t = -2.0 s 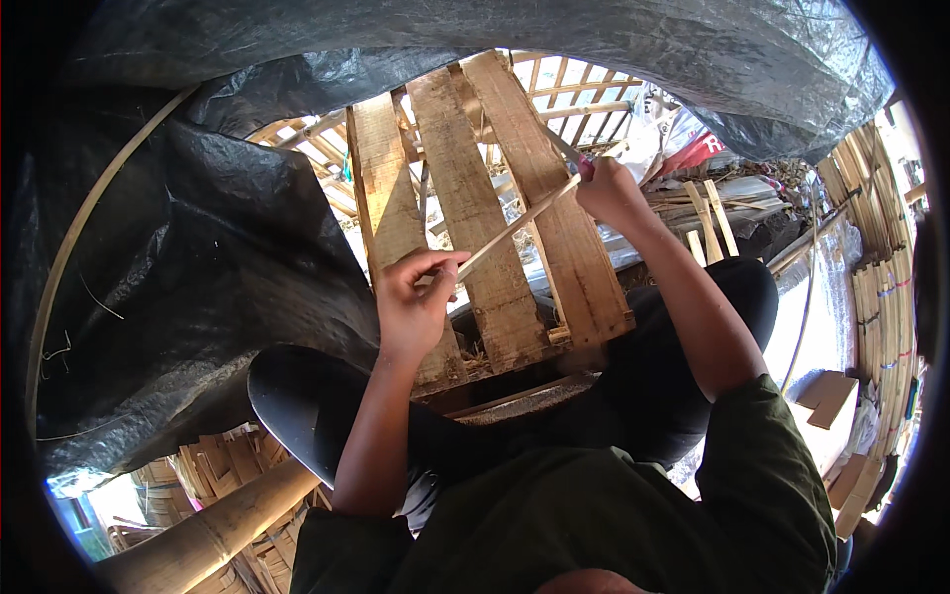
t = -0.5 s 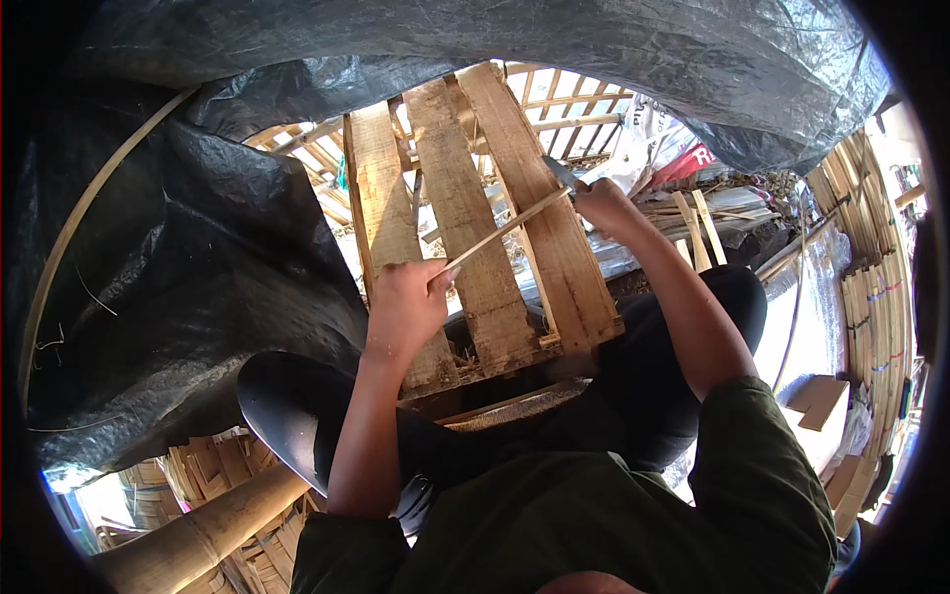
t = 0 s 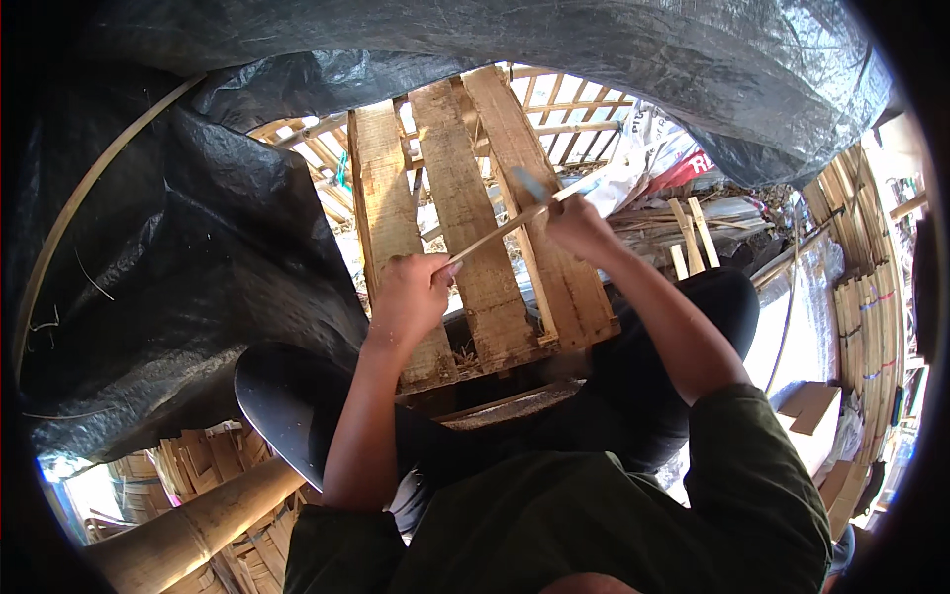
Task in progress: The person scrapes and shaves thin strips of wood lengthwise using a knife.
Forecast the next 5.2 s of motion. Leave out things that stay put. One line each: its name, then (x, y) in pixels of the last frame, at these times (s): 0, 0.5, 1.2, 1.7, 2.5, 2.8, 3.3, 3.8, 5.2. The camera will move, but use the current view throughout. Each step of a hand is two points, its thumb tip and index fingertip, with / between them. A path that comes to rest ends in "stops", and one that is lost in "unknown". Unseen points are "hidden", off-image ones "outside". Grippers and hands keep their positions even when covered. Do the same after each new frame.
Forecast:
knife with pink handle: (543, 196) (527, 204) (565, 181) (547, 189) (559, 182) (553, 185) (535, 191) (552, 180) (555, 187)
left hand: (455, 266)/(445, 276) (451, 270)/(446, 277) (448, 265)/(443, 275) (448, 264)/(440, 276) (450, 269)/(443, 274) (449, 265)/(441, 274) (445, 259)/(440, 273) (450, 269)/(442, 273) (445, 271)/(449, 253)
right hand: (553, 197)/(566, 217) (543, 204)/(558, 218) (571, 185)/(581, 207) (560, 188)/(573, 202) (558, 185)/(570, 209) (557, 182)/(573, 205) (542, 193)/(559, 211) (556, 194)/(557, 196) (557, 191)/(567, 209)

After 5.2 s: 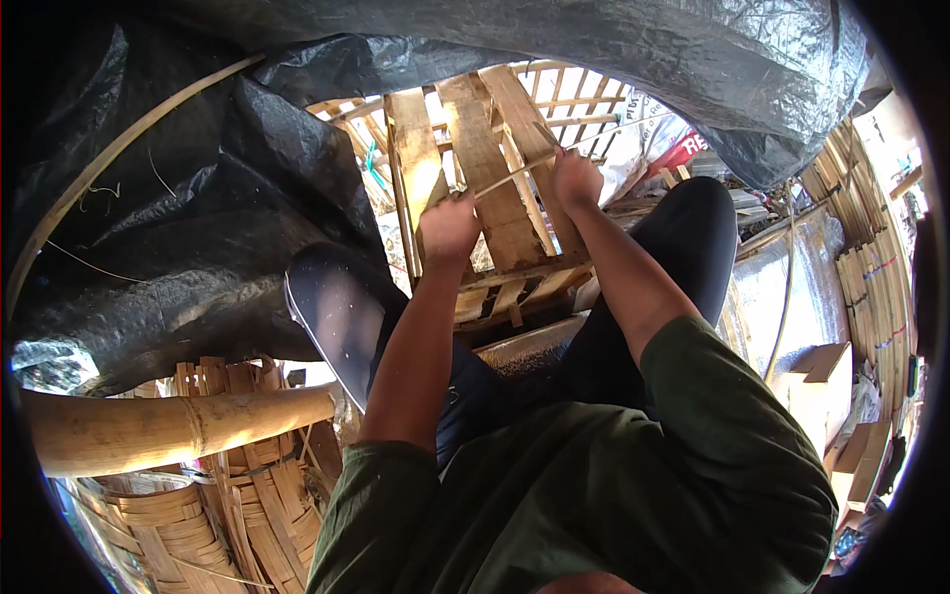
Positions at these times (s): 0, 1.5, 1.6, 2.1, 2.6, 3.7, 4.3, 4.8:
knife with pink handle: (557, 148) (545, 144) (546, 143) (541, 140) (546, 146) (565, 160) (539, 178) (561, 169)
left hand: (466, 209)/(469, 196) (452, 213)/(456, 188) (451, 208)/(459, 189) (452, 201)/(457, 188) (451, 205)/(453, 181) (463, 213)/(461, 216) (463, 228)/(457, 233) (463, 230)/(457, 234)
right hand: (558, 150)/(568, 168) (549, 146)/(559, 161) (552, 149)/(562, 163) (545, 148)/(553, 163) (549, 147)/(559, 163) (576, 166)/(579, 178) (548, 171)/(559, 189) (560, 168)/(571, 189)

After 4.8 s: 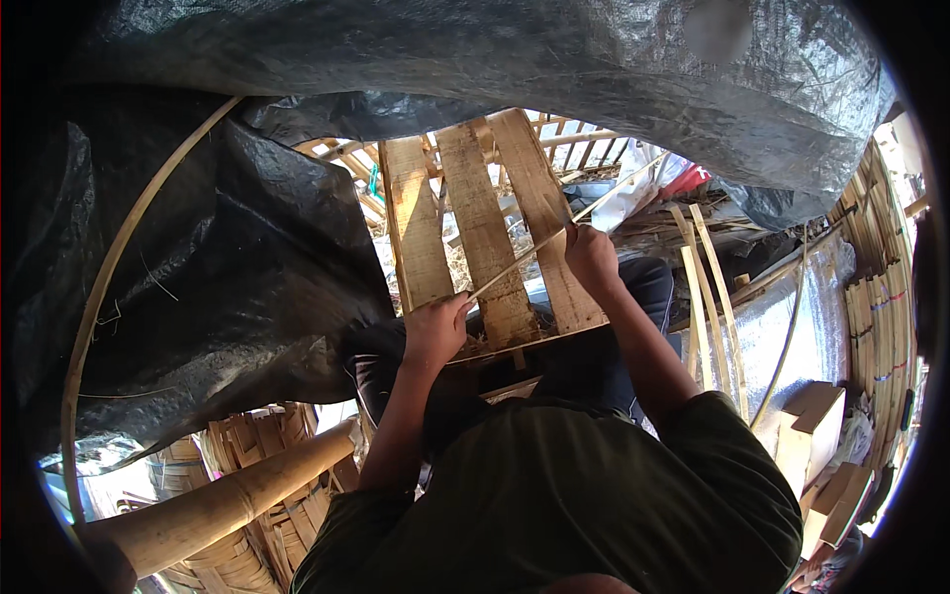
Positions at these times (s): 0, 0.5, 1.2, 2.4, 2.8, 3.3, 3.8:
knife with pink handle: (570, 223) (600, 211) (588, 243) (531, 233) (572, 215) (576, 218) (528, 241)
left hand: (469, 304)/(463, 306) (466, 308)/(463, 308) (467, 297)/(470, 291) (455, 286)/(464, 282) (466, 297)/(471, 285) (466, 298)/(474, 288) (460, 296)/(466, 286)
right hand: (569, 223)/(580, 242) (598, 206)/(600, 230) (594, 241)/(587, 259) (535, 246)/(543, 238) (584, 224)/(585, 228) (575, 227)/(587, 238) (538, 249)/(543, 257)

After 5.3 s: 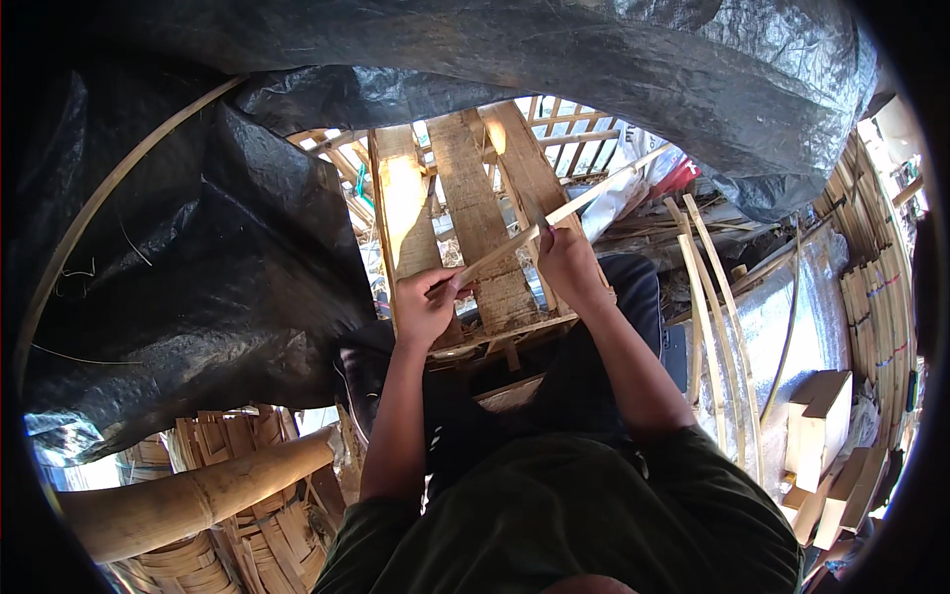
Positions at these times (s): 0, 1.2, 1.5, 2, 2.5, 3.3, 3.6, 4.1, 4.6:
knife with pink handle: (540, 220) (490, 251) (497, 248) (563, 206) (498, 244) (512, 244) (565, 210) (598, 188) (588, 190)
right hand: (548, 225)/(555, 240) (511, 246)/(524, 256) (524, 248)/(540, 252) (555, 220)/(562, 233) (516, 242)/(523, 251) (525, 243)/(536, 257) (580, 215)/(582, 225) (601, 182)/(610, 201) (595, 193)/(600, 198)

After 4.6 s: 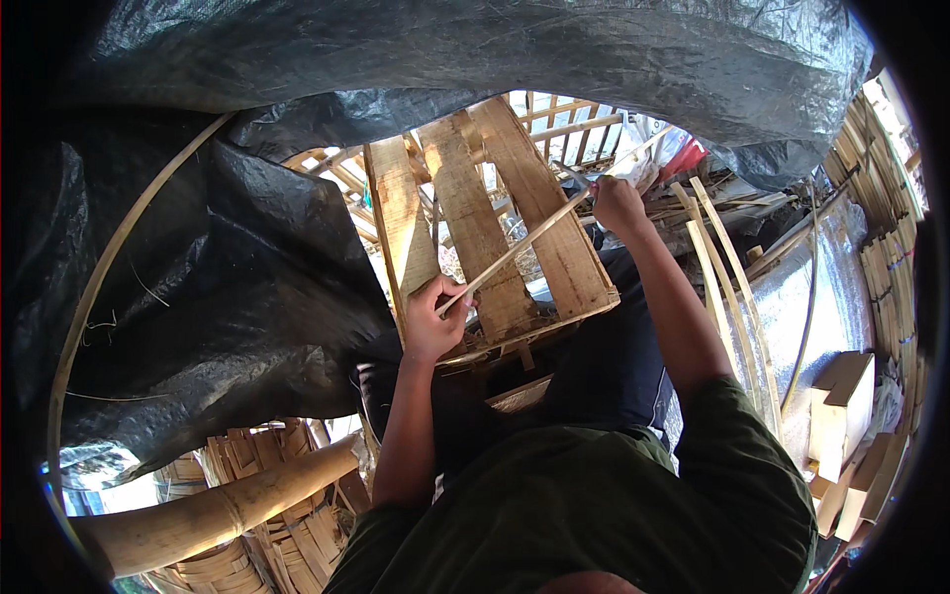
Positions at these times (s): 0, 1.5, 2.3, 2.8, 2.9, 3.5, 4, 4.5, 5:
knife with pink handle: (586, 184) (587, 191) (566, 193) (554, 206) (578, 196) (577, 200) (586, 203) (563, 212) (502, 257)
right hand: (593, 187)/(600, 191) (578, 193)/(585, 205) (568, 200)/(577, 212) (565, 207)/(573, 220) (573, 203)/(582, 219) (571, 216)/(578, 227) (577, 222)/(584, 224) (563, 228)/(566, 236) (532, 265)/(536, 263)

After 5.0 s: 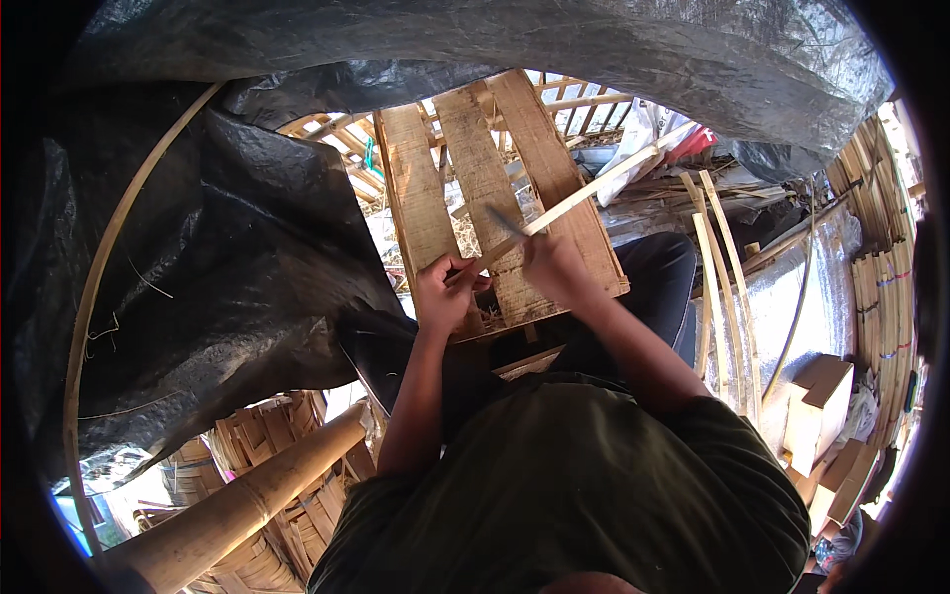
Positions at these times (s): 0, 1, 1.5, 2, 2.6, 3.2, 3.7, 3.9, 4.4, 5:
long thin bamboo strip: (566, 205) (568, 202) (573, 203) (572, 202) (578, 200) (574, 201) (544, 214) (515, 223) (471, 257) (480, 260)
knife with pink handle: (517, 232) (542, 214) (558, 217) (584, 187) (599, 187) (584, 192) (598, 196) (616, 140) (616, 183) (583, 207)
left hand: (476, 265)/(477, 266) (479, 267)/(478, 270) (484, 270)/(482, 274) (475, 267)/(475, 271) (476, 266)/(475, 269) (476, 266)/(475, 266) (407, 291)/(409, 290) (366, 304)/(368, 300) (280, 345)/(280, 339) (473, 269)/(468, 242)
right hand: (546, 243)/(550, 241) (552, 230)/(558, 230) (572, 234)/(573, 232) (586, 201)/(593, 218) (616, 194)/(613, 205) (609, 199)/(608, 207) (609, 206)/(612, 210) (619, 161)/(626, 155) (620, 203)/(624, 186) (593, 220)/(599, 209)

